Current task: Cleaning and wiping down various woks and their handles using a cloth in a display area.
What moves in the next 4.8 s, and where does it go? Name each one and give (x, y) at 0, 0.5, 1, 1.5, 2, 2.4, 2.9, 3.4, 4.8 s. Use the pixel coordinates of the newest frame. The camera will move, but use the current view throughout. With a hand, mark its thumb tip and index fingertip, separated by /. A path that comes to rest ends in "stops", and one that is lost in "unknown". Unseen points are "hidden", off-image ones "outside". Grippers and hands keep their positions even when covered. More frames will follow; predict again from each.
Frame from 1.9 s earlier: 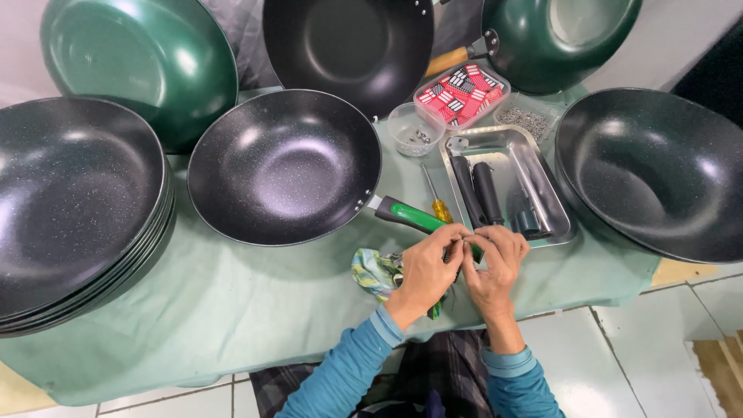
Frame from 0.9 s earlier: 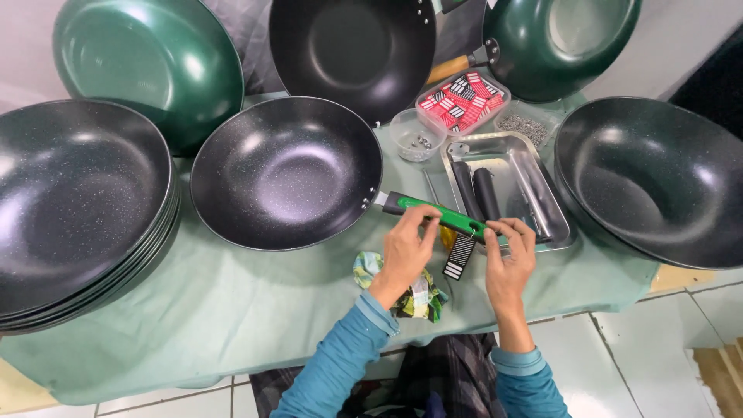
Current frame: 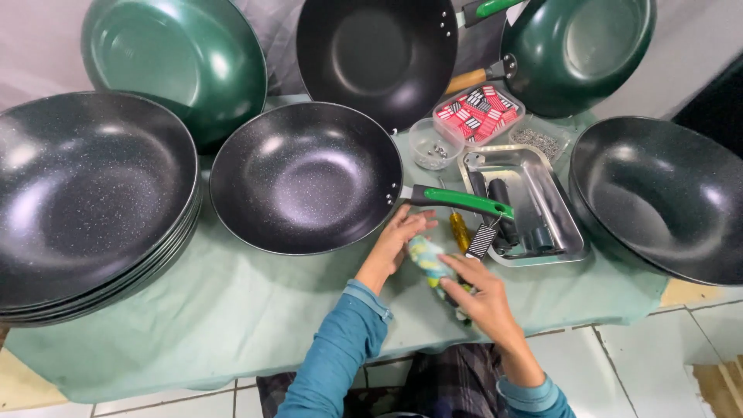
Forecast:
green, blue and yellow patterned cloth: (439, 272) (424, 190) (459, 203) (426, 199) (408, 193) (455, 199) (408, 197) (442, 209) (459, 199)
left hand: (425, 221)/(415, 203) (418, 226)/(419, 198) (421, 235)/(415, 204) (425, 234)/(417, 196) (419, 241)/(425, 200) (421, 239)/(423, 194) (417, 245)/(423, 199) (420, 248)/(422, 198) (420, 239)/(422, 197)
right hand: (442, 282)/(441, 258) (411, 190)/(416, 175) (463, 211)/(464, 188) (431, 212)/(428, 185) (427, 212)/(411, 196) (475, 223)/(467, 203) (419, 215)/(411, 200) (440, 209)/(436, 190) (468, 223)/(463, 207)

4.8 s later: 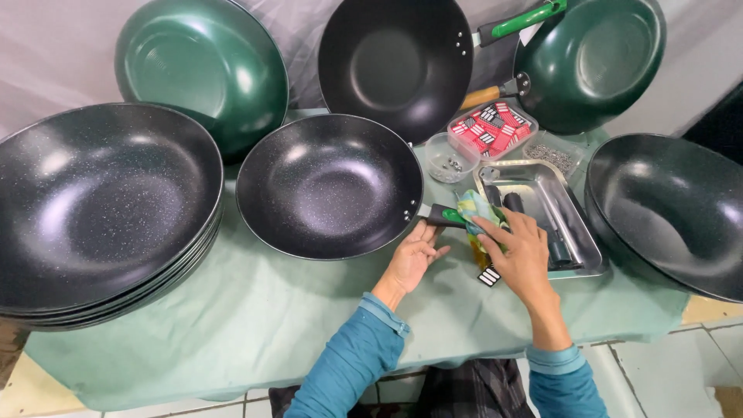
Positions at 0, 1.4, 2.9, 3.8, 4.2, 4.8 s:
green, blue and yellow patterned cloth: (479, 212) (441, 213) (434, 208) (433, 216) (459, 219) (449, 280)
left hand: (434, 252)/(436, 210) (432, 253)/(437, 212) (433, 253)/(437, 211) (434, 253)/(440, 213) (434, 256)/(440, 216) (427, 282)/(426, 239)
right hand: (482, 236)/(477, 221) (451, 237)/(439, 227) (425, 217)/(427, 199) (438, 234)/(432, 218) (463, 235)/(459, 216) (444, 295)/(430, 282)

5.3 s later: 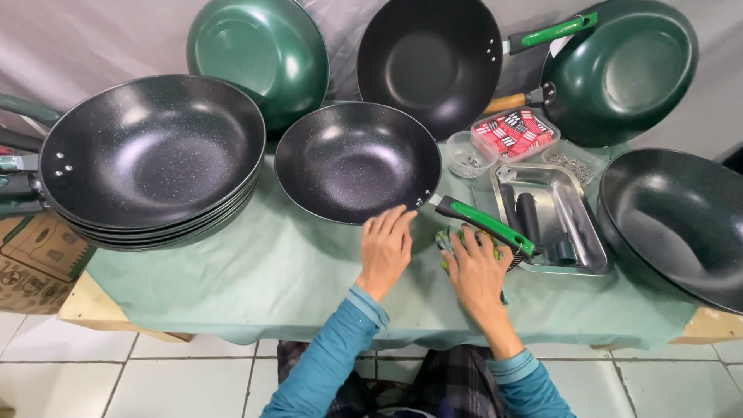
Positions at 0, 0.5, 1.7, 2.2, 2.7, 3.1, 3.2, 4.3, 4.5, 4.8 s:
green wok with speckled black interior and tagged green-black handle: (358, 163) (368, 172) (393, 160) (392, 167) (387, 168) (382, 156) (385, 155) (381, 156) (382, 156) (375, 160)
green, blue and yellow patterned cloth: (464, 244) (471, 260) (471, 260) (471, 260) (471, 260) (471, 260) (471, 260) (384, 164) (312, 196) (384, 56)
left hand: (404, 228)/(417, 212) (418, 227)/(408, 231) (312, 186)/(329, 183) (306, 212)/(328, 201) (275, 197)/(300, 194) (284, 200)/(301, 195) (289, 198)/(304, 193) stops
right hand: (446, 248)/(454, 237) (431, 234)/(441, 212) (477, 176)/(478, 164) (482, 155)/(474, 164) (478, 127)/(476, 142) (479, 126)/(477, 118) (482, 159)/(484, 140) (372, 198)/(375, 176) (296, 221)/(288, 220) (393, 58)/(393, 47)

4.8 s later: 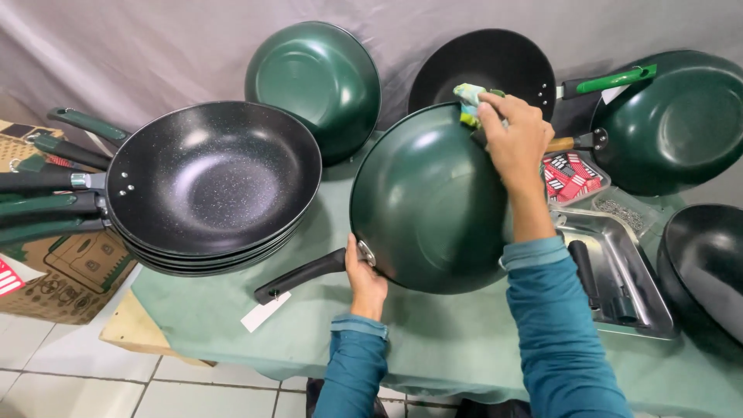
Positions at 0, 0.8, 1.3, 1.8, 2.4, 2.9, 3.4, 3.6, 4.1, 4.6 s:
green wok with speckled black interior and tagged green-black handle: (439, 197) (442, 201) (447, 196) (449, 196) (453, 199) (456, 202) (455, 206) (458, 209) (474, 213) (476, 211)
green, blue and yellow patterned cloth: (476, 104) (416, 139) (458, 225) (477, 255) (499, 253) (520, 185) (498, 98) (434, 114) (471, 118) (487, 118)
left hand: (348, 232)/(366, 227) (346, 232)/(363, 227) (353, 233)/(368, 228) (354, 230)/(372, 222) (358, 232)/(375, 225) (360, 233)/(378, 227) (360, 235)/(379, 228) (359, 236)/(379, 228) (386, 271)/(389, 280) (399, 170)/(382, 196)
right hand: (480, 105)/(478, 94) (410, 149)/(405, 144) (446, 248)/(446, 238) (458, 277)/(457, 265) (479, 271)/(482, 256) (493, 213)/(497, 192) (490, 108)/(487, 96) (422, 126)/(419, 116) (459, 111)/(463, 114) (486, 112)/(481, 113)

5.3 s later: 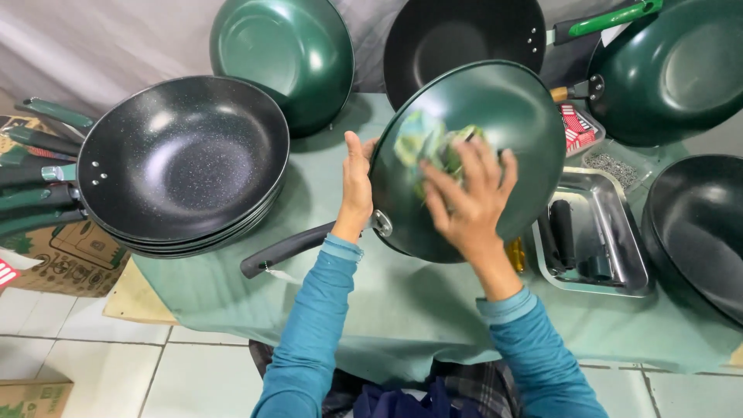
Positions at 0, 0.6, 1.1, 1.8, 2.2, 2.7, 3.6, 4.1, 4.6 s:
green wok with speckled black interior and tagged green-black handle: (467, 161) (446, 155) (454, 150) (460, 171) (465, 182) (459, 164) stops
green, blue and yellow patterned cloth: (434, 146) (433, 209) (419, 239) (500, 60) (468, 73) (546, 197) (510, 114) (427, 235) (399, 245)
left hand: (345, 136)/(399, 141) (340, 135)/(384, 147) (359, 142)/(367, 131) (371, 151)/(381, 135) (409, 83)/(390, 122) (419, 63)/(384, 97) (423, 72)/(401, 112) (424, 71)/(401, 107) (422, 67)/(399, 105)
right hand: (424, 182)/(423, 167) (418, 236)/(418, 223) (405, 257)/(403, 256) (495, 81)/(493, 58) (461, 103)/(461, 78) (553, 203)/(559, 190) (491, 146)/(498, 122) (411, 258)/(408, 249) (395, 269)/(388, 262)

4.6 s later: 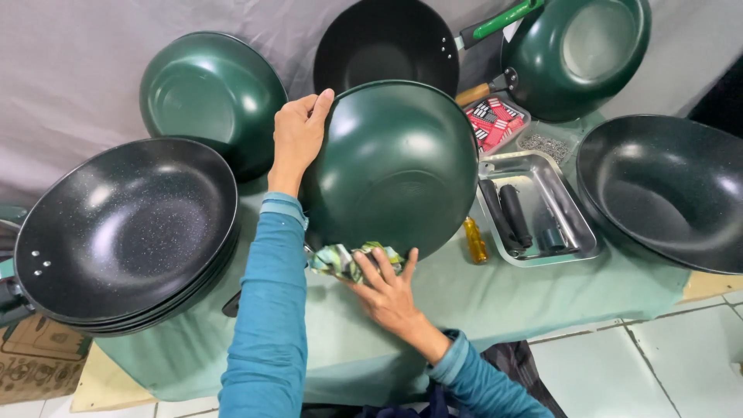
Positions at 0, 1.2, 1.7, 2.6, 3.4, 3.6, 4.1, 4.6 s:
green, blue and yellow patterned cloth: (352, 261) (402, 84) (428, 82) (351, 251) (426, 95) (439, 138) (461, 175) (440, 248)
left hand: (328, 93)/(317, 131) (324, 94)/(317, 136) (325, 94)/(299, 130) (329, 94)/(301, 127) (326, 99)/(331, 124) stops
right hand: (353, 286)/(345, 280) (388, 108)/(393, 90) (427, 105)/(423, 86) (332, 278)/(313, 263) (434, 118)/(426, 101) (425, 180)/(433, 155) (434, 207)/(452, 180) (446, 247)/(465, 238)

